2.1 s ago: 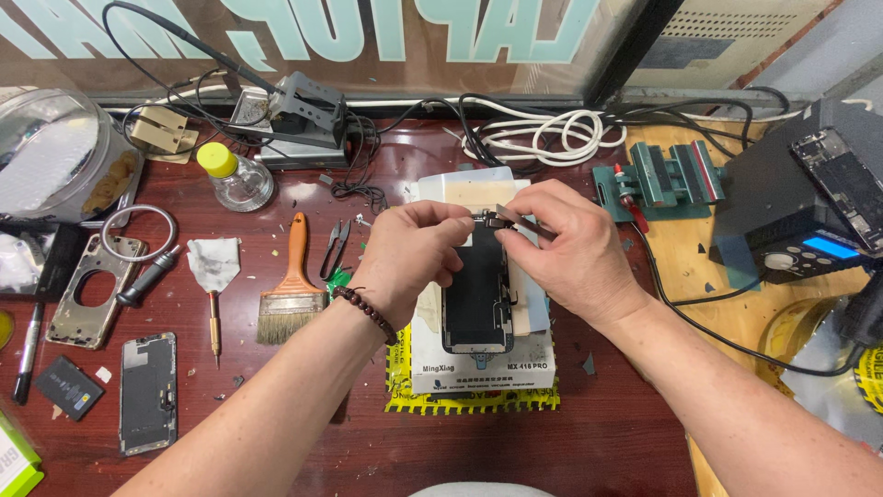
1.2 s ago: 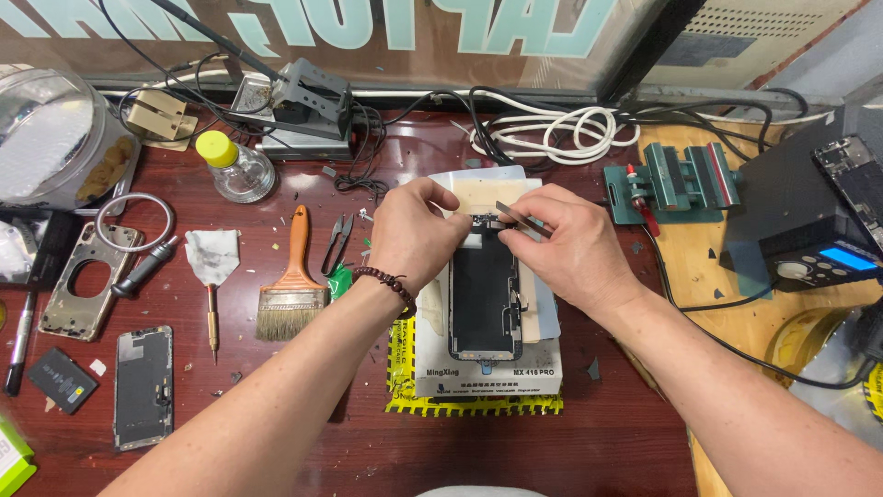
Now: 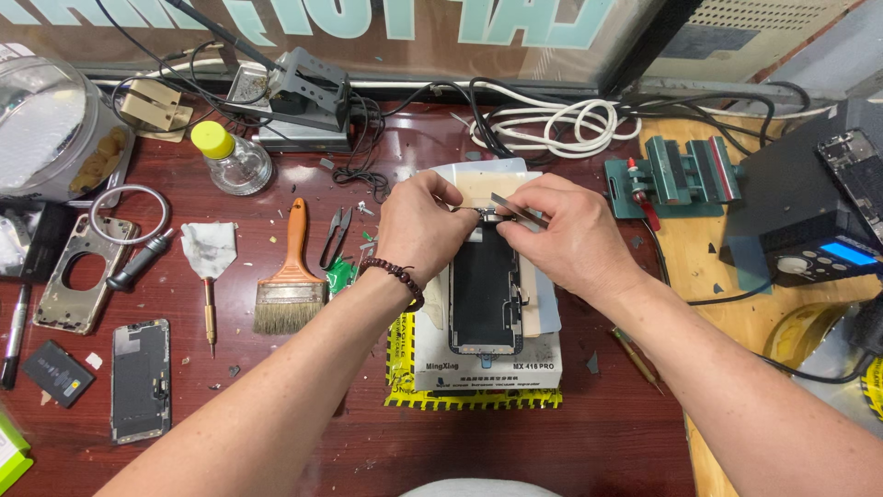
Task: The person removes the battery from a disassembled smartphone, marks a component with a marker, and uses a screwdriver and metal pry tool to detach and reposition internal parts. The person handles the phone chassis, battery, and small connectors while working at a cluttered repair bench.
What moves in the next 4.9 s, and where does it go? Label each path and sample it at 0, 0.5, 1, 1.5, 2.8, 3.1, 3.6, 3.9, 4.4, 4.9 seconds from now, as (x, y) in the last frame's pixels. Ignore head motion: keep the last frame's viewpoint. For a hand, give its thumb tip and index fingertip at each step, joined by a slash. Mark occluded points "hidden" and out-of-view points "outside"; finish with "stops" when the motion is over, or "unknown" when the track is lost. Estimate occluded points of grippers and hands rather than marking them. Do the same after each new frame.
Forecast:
flat metal tweezers: (519, 211) (516, 214) (524, 184) (522, 185) (522, 208) (522, 208) (624, 240) (645, 282) (638, 312) (638, 312)
brass precision screwdriver with green cap: (636, 359) (636, 359) (636, 359) (636, 359) (636, 359) (636, 359) (636, 359) (636, 359) (645, 367) (647, 219)
left hand: (470, 214)/(452, 206) (471, 211)/(448, 201) (472, 213)/(444, 204) (467, 217)/(443, 207) (475, 212)/(440, 202) (479, 215)/(440, 201) (473, 212)/(422, 160) (473, 212)/(425, 144) stops
right hand: (508, 228)/(507, 211) (504, 226)/(506, 211) (499, 210)/(509, 200) (496, 217)/(508, 213) (501, 227)/(505, 209) (501, 228)/(505, 210) (612, 229)/(611, 223) (629, 279)/(629, 265) (617, 338)/(629, 328) (620, 217)/(625, 205)

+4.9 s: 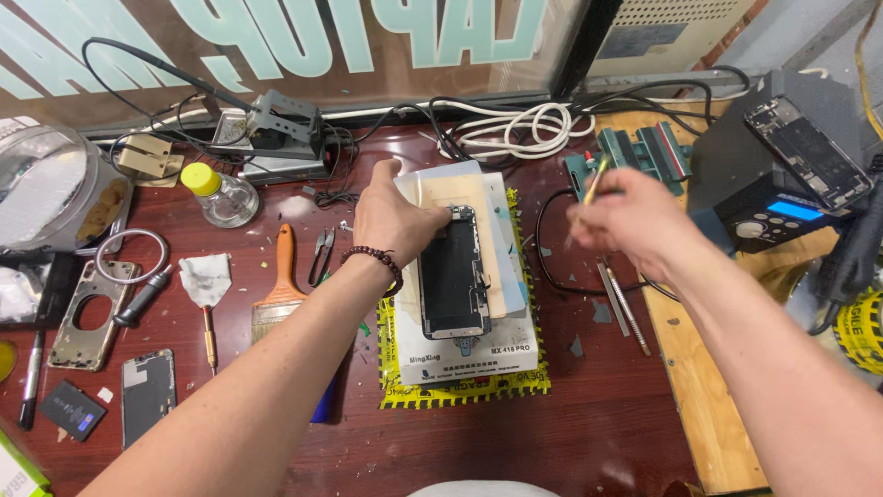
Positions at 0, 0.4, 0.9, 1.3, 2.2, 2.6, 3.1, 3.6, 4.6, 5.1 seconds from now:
brass precision screwdriver with green cap: (588, 197) (497, 119) (474, 121) (474, 120) (483, 140) (480, 140) (482, 140) (481, 139) (505, 157) (498, 160)
left hand: (442, 215)/(393, 164) (453, 216)/(400, 167) (457, 220)/(416, 167) (456, 220)/(414, 167) (452, 196)/(437, 187) (449, 199)/(441, 192) (452, 200)/(443, 196) (452, 200)/(441, 199) (458, 221)/(396, 160) (458, 220)/(402, 159)
right hand: (585, 206)/(589, 195) (487, 129)/(542, 72) (469, 137)/(515, 75) (469, 138)/(513, 74) (479, 142)/(535, 96) (475, 147)/(530, 93) (476, 147)/(530, 93) (477, 149)/(530, 91) (499, 179)/(549, 108) (491, 185)/(538, 111)

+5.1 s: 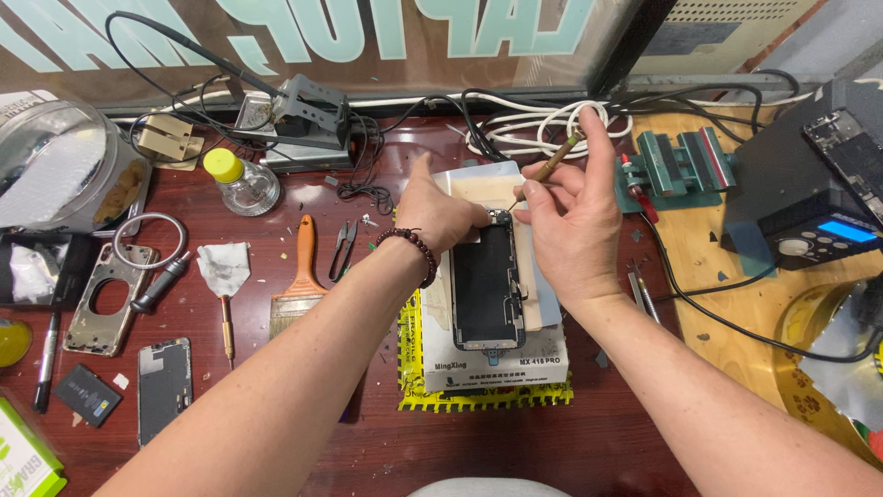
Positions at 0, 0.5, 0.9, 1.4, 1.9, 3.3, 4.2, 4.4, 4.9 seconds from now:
brass precision screwdriver with green cap: (548, 167) (530, 171) (529, 173) (527, 177) (523, 179) (520, 182) (528, 171) (525, 169) (543, 160)
left hand: (487, 220)/(430, 154) (485, 222)/(426, 159) (486, 222)/(424, 167) (486, 222)/(421, 170) (485, 223)/(418, 169) (487, 221)/(412, 164) stops
right hand: (527, 188)/(585, 112) (511, 196)/(549, 124) (527, 169)/(542, 132) (525, 163)/(536, 143) (526, 168)/(535, 135) (519, 173)/(533, 137) (514, 179)/(543, 132) (518, 178)/(536, 131) (540, 162)/(566, 116)

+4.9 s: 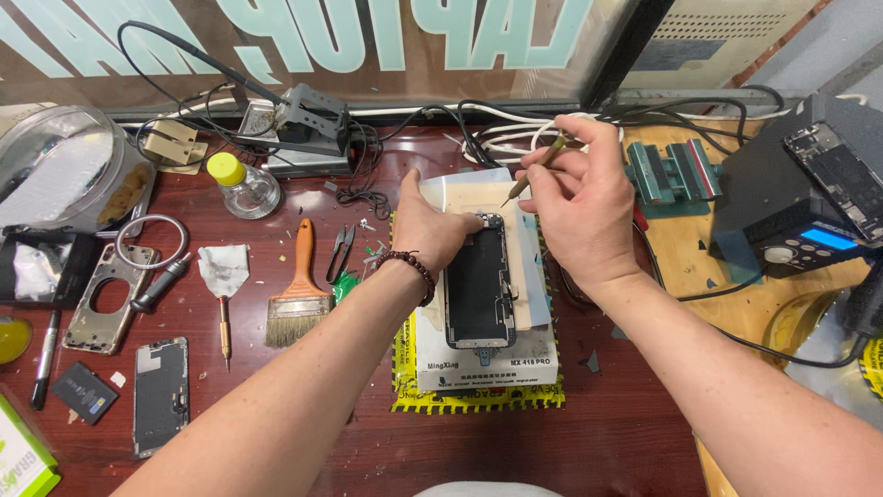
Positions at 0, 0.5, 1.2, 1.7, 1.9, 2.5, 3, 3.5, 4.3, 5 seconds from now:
brass precision screwdriver with green cap: (535, 167) (540, 176) (536, 176) (515, 173) (515, 174) (519, 169) (538, 171) (521, 176) stops
right hand: (532, 168)/(557, 125) (535, 179)/(559, 126) (533, 178)/(555, 126) (508, 189)/(518, 121) (508, 189)/(519, 120) (510, 182)/(528, 113) (529, 172)/(567, 114) (515, 177)/(548, 131) (510, 183)/(542, 133) (508, 181)/(541, 131)

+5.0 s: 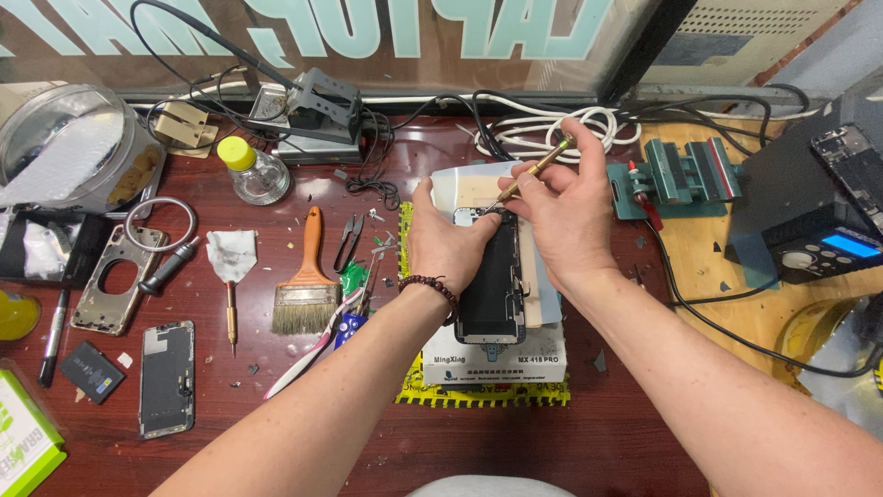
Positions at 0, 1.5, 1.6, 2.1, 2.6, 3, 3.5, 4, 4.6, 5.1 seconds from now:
brass precision screwdriver with green cap: (530, 173) (522, 169) (521, 169) (522, 170) (514, 174) (502, 179) stops
right hand: (522, 174)/(557, 124) (508, 183)/(543, 114) (510, 183)/(545, 114) (510, 183)/(545, 114) (504, 188)/(530, 120) (491, 194)/(508, 133) (494, 196)/(498, 137) (496, 175)/(492, 138) (490, 175)/(486, 147) (493, 178)/(491, 141)

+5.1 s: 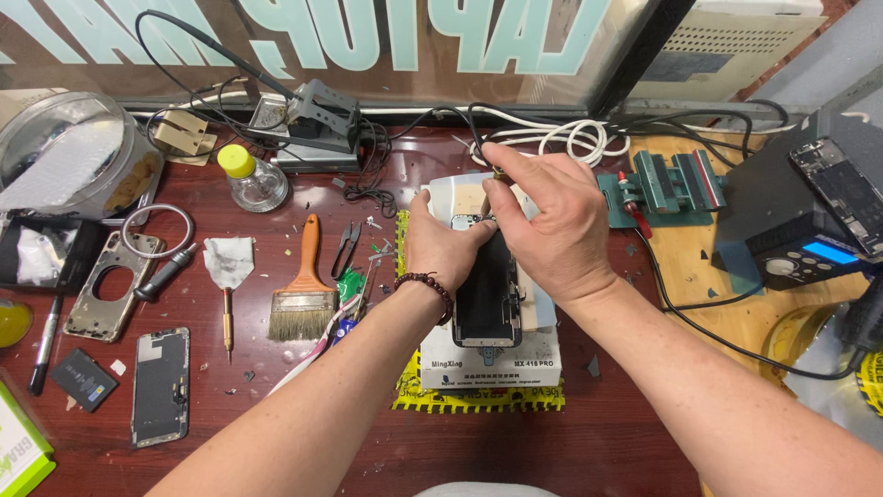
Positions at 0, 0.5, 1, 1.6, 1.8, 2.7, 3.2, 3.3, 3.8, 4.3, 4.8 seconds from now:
brass precision screwdriver with green cap: (493, 186) (517, 170) (511, 152) (518, 160) (521, 160) (517, 166) (519, 168) (522, 167) (526, 161) stops
left hand: (491, 227)/(420, 190) (493, 227)/(422, 190) (494, 230)/(425, 194) (457, 196)/(411, 174) (453, 199)/(410, 170) (472, 213)/(466, 197) (472, 212)/(465, 205) stops
right hand: (489, 186)/(488, 150) (505, 180)/(537, 116) (501, 156)/(537, 103) (507, 165)/(544, 111) (511, 164)/(549, 114) (508, 161)/(549, 124) (505, 165)/(544, 129) (507, 162)/(548, 127) (515, 154)/(558, 118) stops

